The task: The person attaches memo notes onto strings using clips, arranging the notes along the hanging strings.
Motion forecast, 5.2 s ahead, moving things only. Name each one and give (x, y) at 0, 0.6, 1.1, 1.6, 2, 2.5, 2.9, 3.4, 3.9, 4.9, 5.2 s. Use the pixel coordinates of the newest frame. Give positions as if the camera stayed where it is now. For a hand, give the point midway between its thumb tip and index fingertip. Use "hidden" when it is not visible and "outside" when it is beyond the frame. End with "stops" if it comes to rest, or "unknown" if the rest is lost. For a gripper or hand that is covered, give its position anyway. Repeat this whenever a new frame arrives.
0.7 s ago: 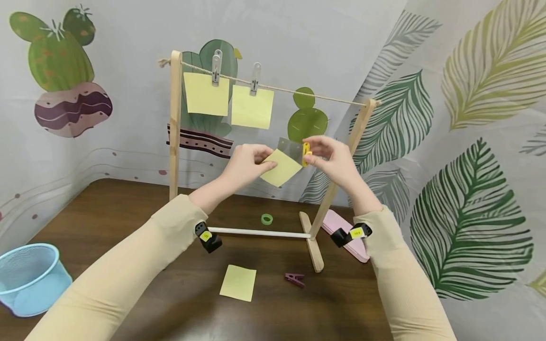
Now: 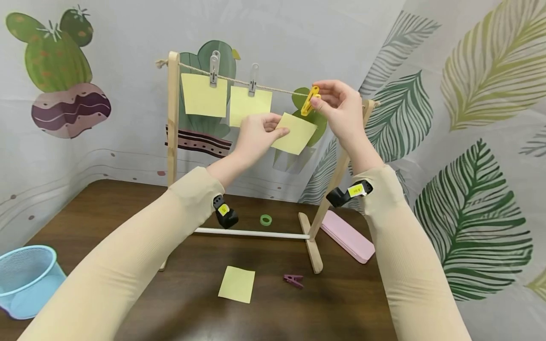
yellow memo note: (294, 134) (293, 121) (291, 120) (290, 119) (290, 119) (291, 121) (290, 120) (291, 116) stops
yellow clothespin: (310, 100) (305, 82) (302, 83) (301, 90) (298, 93) (296, 98) (296, 97) (297, 92) stops
left hand: (288, 124) (284, 111) (280, 111) (280, 109) (280, 110) (282, 112) (283, 112) (281, 115) (279, 116) (269, 126) (266, 143)
right hand: (312, 91) (308, 71) (305, 69) (302, 76) (298, 82) (296, 86) (296, 85) (299, 80) (303, 75) (318, 97) (316, 128)

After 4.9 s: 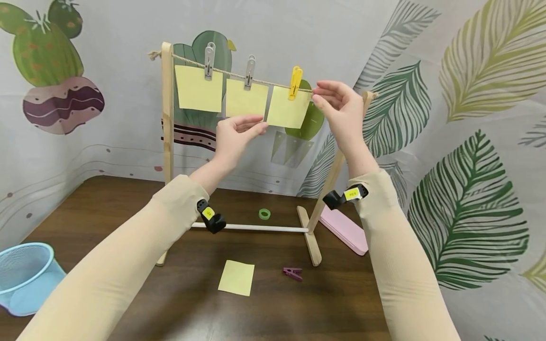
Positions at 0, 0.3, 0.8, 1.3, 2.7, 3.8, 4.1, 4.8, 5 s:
yellow memo note: (236, 278) (236, 278) (236, 278) (236, 278) (236, 276) (236, 270) (236, 267) stops
purple clothespin: (293, 273) (293, 273) (293, 273) (293, 273) (291, 270) (289, 263) stops
left hand: (266, 120) (264, 137) (242, 164) (235, 197) (242, 262) (240, 265) (239, 262) stops
right hand: (316, 90) (314, 122) (309, 175) (299, 212) (289, 268) (286, 267) (285, 266) (292, 267) (292, 267)

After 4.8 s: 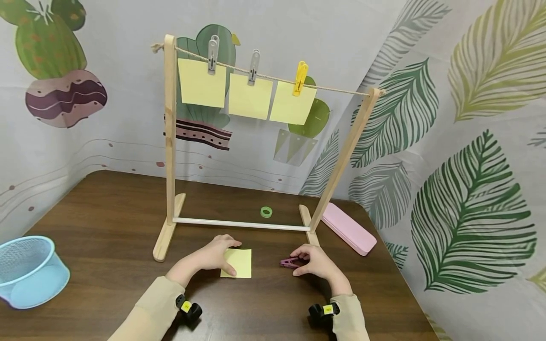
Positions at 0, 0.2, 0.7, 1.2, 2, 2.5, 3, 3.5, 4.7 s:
yellow memo note: (236, 263) (236, 263) (234, 262) (235, 261) (235, 263) (239, 263) (240, 261) (244, 253) (269, 204)
purple clothespin: (291, 262) (291, 262) (291, 263) (291, 256) (295, 251) (294, 250) (294, 251) (294, 250) (311, 198)
left hand: (239, 260) (238, 261) (236, 262) (236, 262) (240, 255) (243, 256) (244, 254) (246, 246) (266, 197)
right hand: (293, 266) (293, 267) (295, 267) (294, 259) (297, 248) (296, 249) (295, 251) (295, 250) (314, 196)

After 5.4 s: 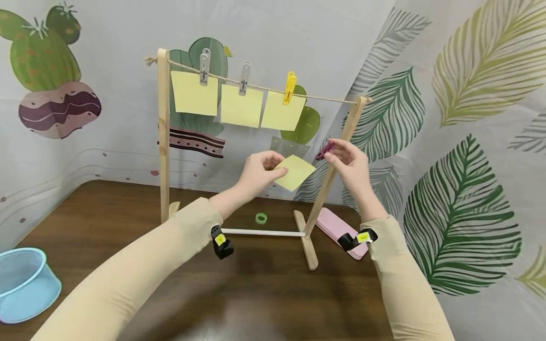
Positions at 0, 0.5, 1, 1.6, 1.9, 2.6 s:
yellow memo note: (294, 172) (311, 143) (315, 125) stops
purple clothespin: (325, 151) (341, 113) (344, 89) (337, 93) (332, 96) (327, 100)
left hand: (289, 167) (303, 137) (306, 122) (310, 121) stops
right hand: (330, 147) (346, 106) (349, 80) (339, 82) (335, 84) (328, 91)

